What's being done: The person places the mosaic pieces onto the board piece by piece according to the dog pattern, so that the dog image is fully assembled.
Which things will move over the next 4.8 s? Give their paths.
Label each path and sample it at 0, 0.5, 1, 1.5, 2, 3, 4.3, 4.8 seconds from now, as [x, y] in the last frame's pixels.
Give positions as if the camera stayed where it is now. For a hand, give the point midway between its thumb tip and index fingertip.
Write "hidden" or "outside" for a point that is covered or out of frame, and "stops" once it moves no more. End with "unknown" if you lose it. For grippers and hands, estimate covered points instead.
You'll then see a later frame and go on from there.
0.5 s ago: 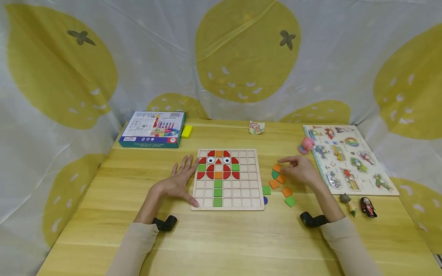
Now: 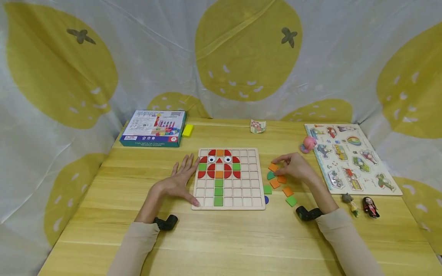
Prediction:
orange square tile: [273, 167] [273, 166] [229, 183] stops
orange square tile: [282, 179] [282, 179] [282, 179] [282, 179] [282, 179] [246, 180] [237, 183] [237, 183]
right hand: [269, 169] [269, 167] [226, 184] [224, 184] [268, 171] [243, 181] [248, 178] [273, 186]

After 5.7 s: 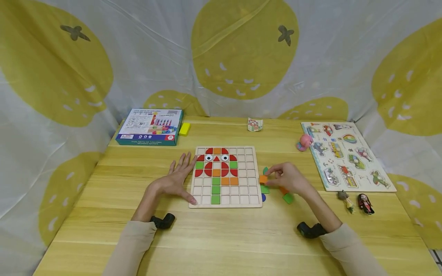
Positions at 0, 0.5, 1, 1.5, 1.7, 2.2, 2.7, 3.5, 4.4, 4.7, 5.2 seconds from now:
orange square tile: [263, 179] [227, 190] stops
orange square tile: [284, 190] [284, 190] [284, 190] [284, 190] [285, 190] [277, 180] [277, 180] [253, 182] [234, 190] stops
right hand: [260, 182] [224, 191] [221, 191] [273, 189] [277, 192] [271, 181] [277, 182] [248, 184] [235, 188] [259, 171] [264, 171]

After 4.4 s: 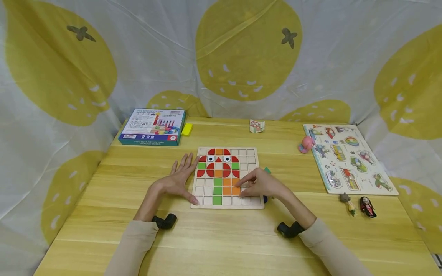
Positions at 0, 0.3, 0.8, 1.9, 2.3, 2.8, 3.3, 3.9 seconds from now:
teal quarter-circle tile: [267, 171] [267, 171] [269, 170] [245, 182] stops
green square tile: [274, 193] [274, 193] [274, 193] [274, 193] [274, 193] [274, 193] [266, 185] [246, 192]
right hand: [236, 189] [261, 172] [266, 172] [241, 184] [241, 185] [269, 193] [262, 188] [244, 193]

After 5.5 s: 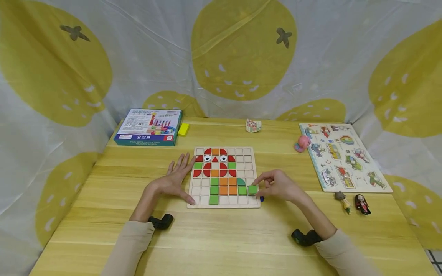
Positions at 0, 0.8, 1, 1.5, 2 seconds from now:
green square tile: [253, 189] [243, 199] stops
blue rounded tile: [262, 199] [262, 199] [262, 199] [262, 194] [261, 185]
right hand: [252, 192] [243, 199] [255, 193] [259, 196] [256, 187]

